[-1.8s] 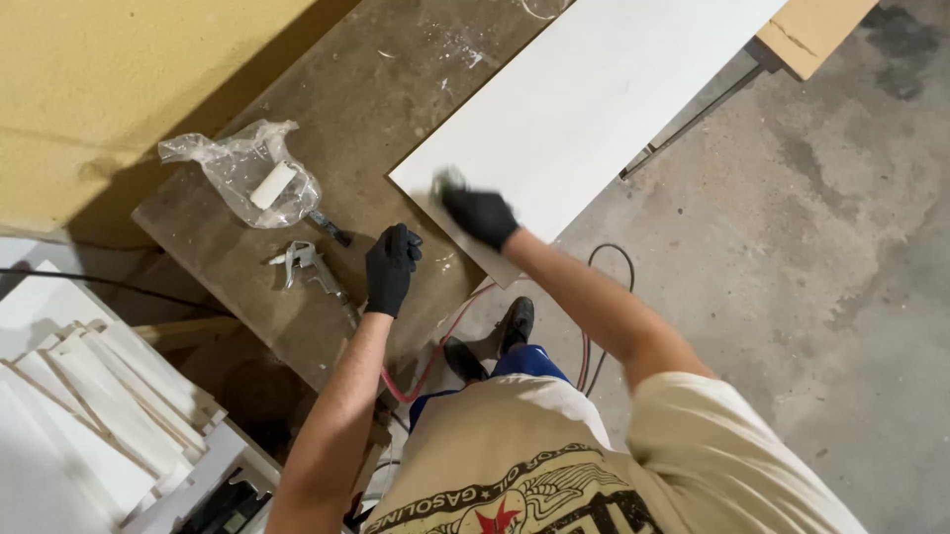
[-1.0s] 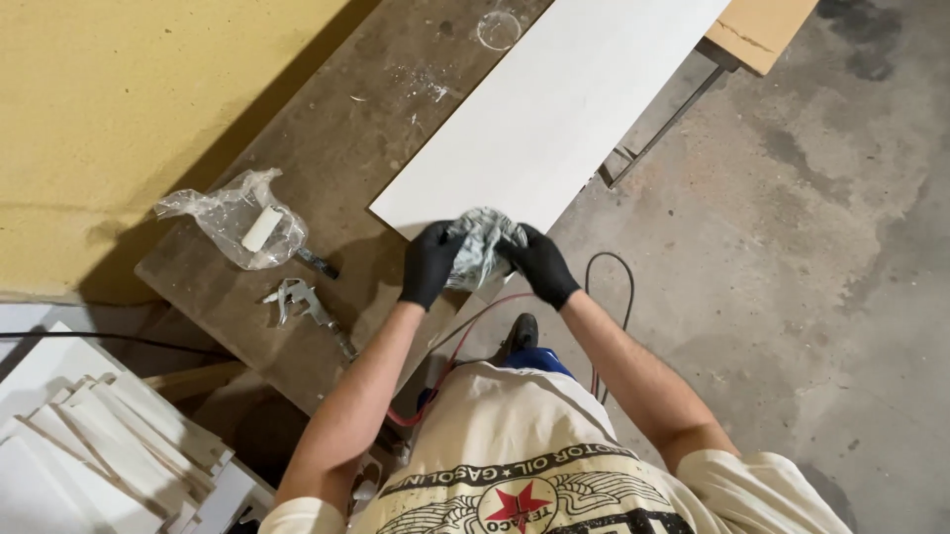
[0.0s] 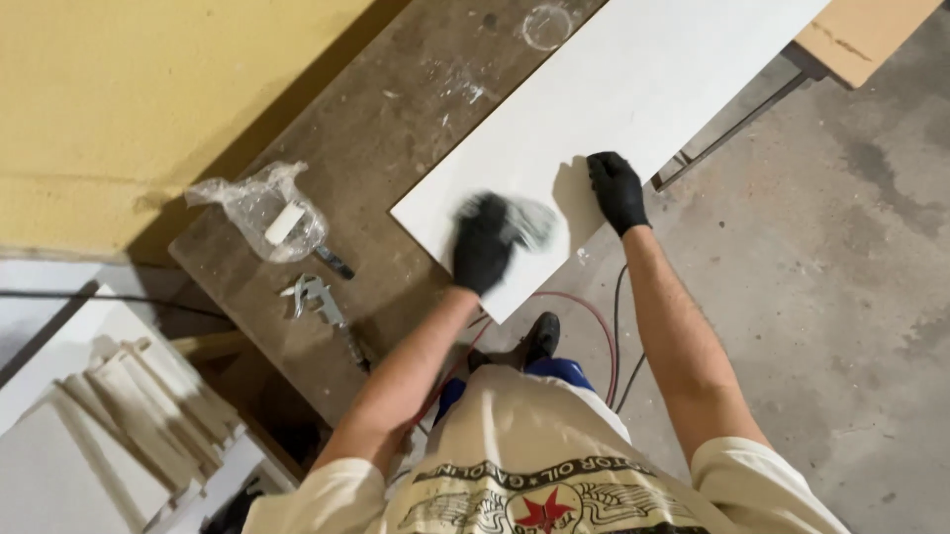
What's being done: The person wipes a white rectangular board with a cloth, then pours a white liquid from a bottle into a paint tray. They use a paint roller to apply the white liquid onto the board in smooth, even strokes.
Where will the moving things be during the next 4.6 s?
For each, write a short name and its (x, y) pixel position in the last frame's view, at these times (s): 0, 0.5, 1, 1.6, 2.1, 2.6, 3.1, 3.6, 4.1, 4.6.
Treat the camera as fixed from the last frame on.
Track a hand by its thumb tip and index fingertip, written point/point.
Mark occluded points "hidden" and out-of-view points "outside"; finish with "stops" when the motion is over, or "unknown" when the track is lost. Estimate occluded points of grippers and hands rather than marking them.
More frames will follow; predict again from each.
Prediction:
green-and-white patterned cloth: (517, 223) (527, 262) (491, 250) (493, 291) (420, 188) (475, 184) (625, 25) (524, 202) (624, 143) (554, 236)
left hand: (509, 240)/(510, 216) (545, 302)/(527, 259) (507, 270)/(482, 234) (489, 275)/(483, 267) (469, 188)/(451, 157) (479, 182)/(466, 146) (635, 17)/outside (533, 210)/(516, 171) (634, 156)/(638, 113) (567, 256)/(575, 209)
right hand: (601, 157)/(592, 157) (591, 157)/(592, 154) (594, 155)/(591, 154) (600, 149)/(593, 151) (595, 153)/(595, 154) (594, 162)/(587, 161) (588, 176)/(580, 183) (703, 228)/(691, 224) (710, 270)/(712, 262) (735, 223)/(729, 221)

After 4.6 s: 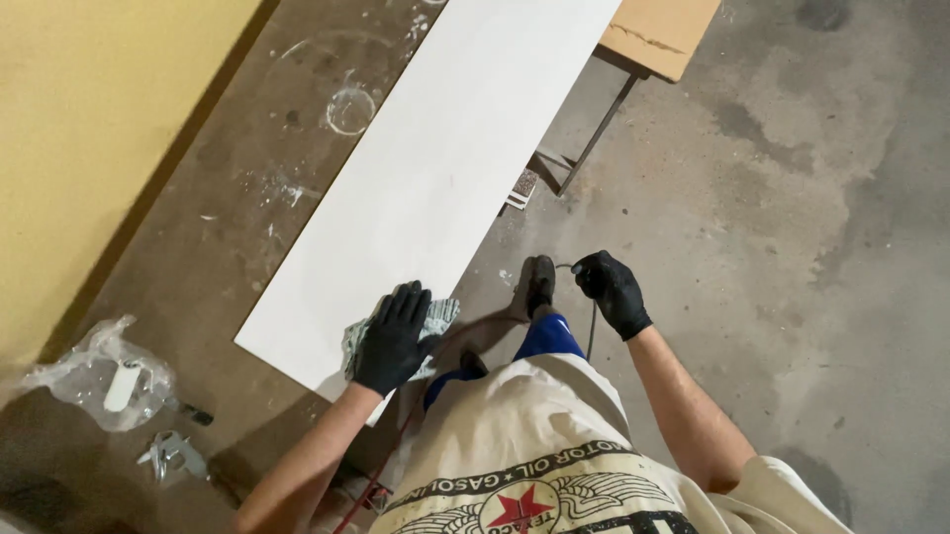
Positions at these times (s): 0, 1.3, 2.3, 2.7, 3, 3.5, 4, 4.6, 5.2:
green-and-white patterned cloth: (416, 323) outside (300, 301) (266, 364) (306, 402) (183, 432) (108, 489) stops
metal air blow gun with red hose: (178, 454) (178, 454) (178, 454) (178, 454) (178, 454) (194, 454) (248, 485) (407, 427) (398, 399)
left hand: (436, 338)/(428, 292) outside (290, 289)/(264, 268) (216, 380)/(222, 362) (260, 403)/(267, 385) (129, 435)/(130, 414) (269, 459)/(260, 441) (366, 351)/(355, 322) (404, 371)/(386, 320)
right hand: (577, 269)/(573, 267) (682, 144)/(647, 164) (557, 224)/(544, 236) (521, 276)/(499, 299) (451, 354)/(436, 365) (242, 469)/(243, 441) (283, 478)/(279, 443) (415, 411)/(428, 387) (411, 394)/(424, 382)

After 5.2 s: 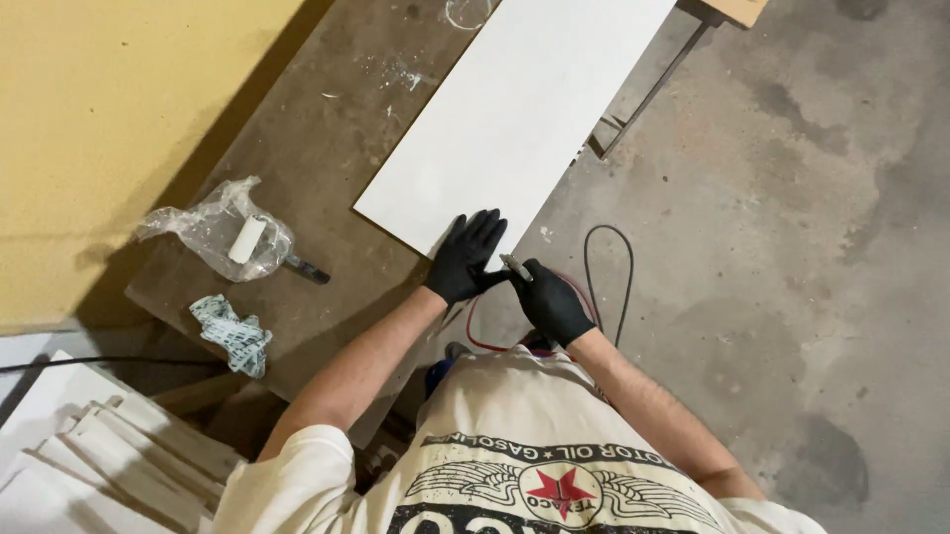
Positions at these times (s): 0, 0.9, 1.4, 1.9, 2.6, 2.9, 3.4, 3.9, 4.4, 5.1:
metal air blow gun with red hose: (517, 268) (491, 261) (538, 233) (579, 200) (594, 118) (613, 94) (639, 58) (662, 25) outside outside
left hand: (504, 263)/(493, 209) (445, 224)/(399, 185) (520, 220)/(496, 171) (503, 150)/(480, 111) (527, 100)/(495, 58) (564, 91)/(546, 41) (592, 47)/(566, 1) (628, 5)/outside outside outside
right hand: (513, 281)/(524, 272) (486, 280)/(497, 267) (527, 248)/(531, 232) (570, 218)/(575, 205) (579, 133)/(588, 131) (603, 112)/(606, 105) (632, 84)/(631, 69) (651, 51)/(653, 35) outside outside

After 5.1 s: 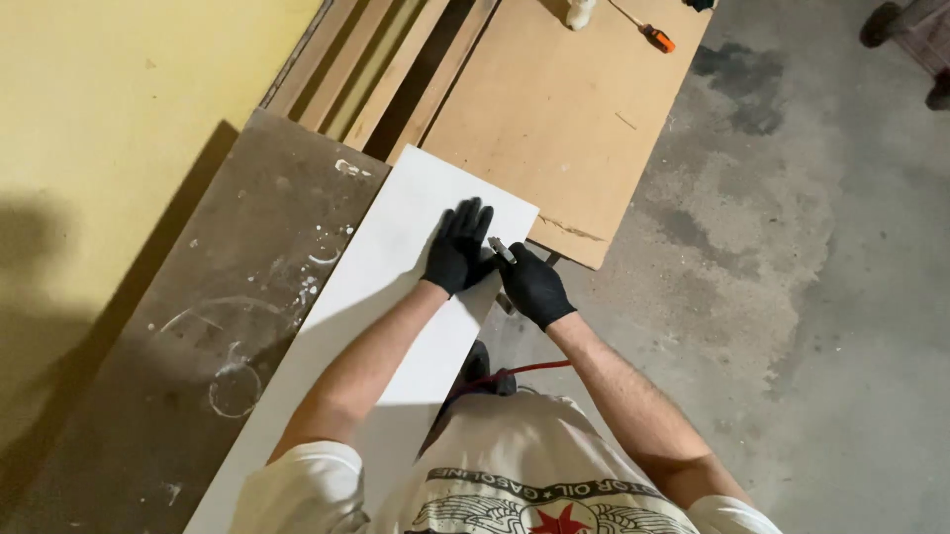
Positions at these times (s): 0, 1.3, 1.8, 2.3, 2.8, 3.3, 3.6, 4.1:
metal air blow gun with red hose: (502, 251) (480, 278) (418, 345) (452, 409) outside outside outside outside
left hand: (490, 243)/(467, 192) (464, 212)/(441, 170) (292, 412)/(236, 404) (449, 370)/(413, 327) outside outside outside outside
right hand: (493, 279)/(498, 253) (471, 287)/(480, 273) (426, 358)/(424, 339) (445, 419)/(461, 404) outside outside outside outside

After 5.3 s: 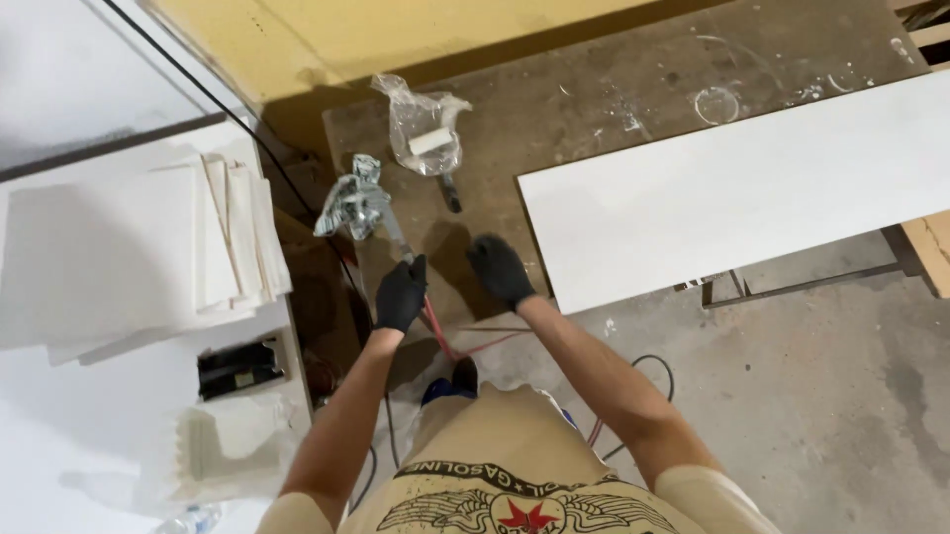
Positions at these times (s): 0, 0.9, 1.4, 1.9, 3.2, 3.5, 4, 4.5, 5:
metal air blow gun with red hose: (390, 225) (413, 215) (413, 215) (413, 215) hidden hidden hidden hidden hidden
small paint roller with black handle: (436, 156) (443, 187) (254, 363) (282, 356) (913, 139) (901, 118) (830, 129) stops
cut plastic jug paint tray: (230, 449) (230, 449) (230, 449) (227, 435) (765, 188) (920, 112) outside outside outside
left hand: (426, 255)/(421, 273) (391, 329)/(388, 310) (243, 492)/(253, 499) (272, 471)/(276, 468) (699, 254)/(707, 244) (825, 190)/(819, 178) outside outside outside
right hand: (467, 249)/(472, 243) (429, 253)/(429, 239) (284, 384)/(297, 371) (311, 392)/(326, 384) (901, 170)/(897, 180) (904, 145)/(901, 149) outside outside outside

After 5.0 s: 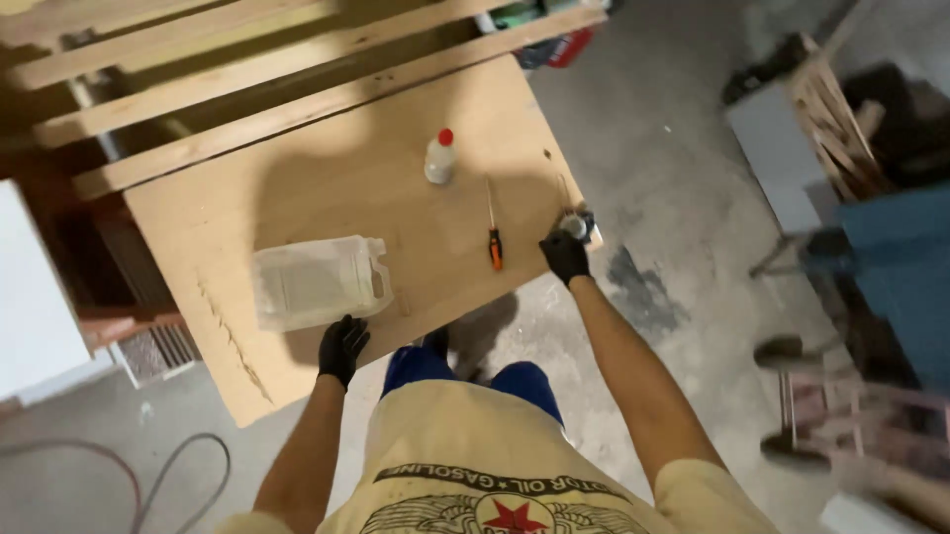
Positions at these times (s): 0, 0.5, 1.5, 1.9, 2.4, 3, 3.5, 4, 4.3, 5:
small round wire-handled strainer: (573, 225) (568, 228) (364, 281) (355, 287) (347, 326) (352, 348) (344, 354) (334, 304) (324, 282) (329, 266)
plastic bottle of white liquid: (439, 160) (439, 160) (439, 160) (435, 162) (409, 291) (400, 301) (405, 306) (389, 264) (369, 243) (377, 249)
red bottle cap: (445, 136) (445, 136) (440, 131) (438, 128) (417, 267) (377, 197) (428, 216) (431, 232) hidden hidden
left hand: (334, 322)/(348, 311) (397, 364)/(406, 366) (398, 293)/(402, 293) (396, 291)/(399, 299) (372, 303)/(391, 303) (374, 325)/(388, 318) (370, 328)/(385, 324) (363, 298)/(380, 291) (359, 293)/(363, 292) (363, 278)/(364, 272)
right hand: (539, 242)/(544, 241) (549, 200)/(557, 198) (436, 159)/(440, 123) (426, 145)/(443, 129) (405, 282)/(424, 263) (380, 207)/(367, 194) (424, 225)/(405, 205) (399, 298)/(370, 267) (382, 275)/(362, 237) (394, 273)/(379, 244)

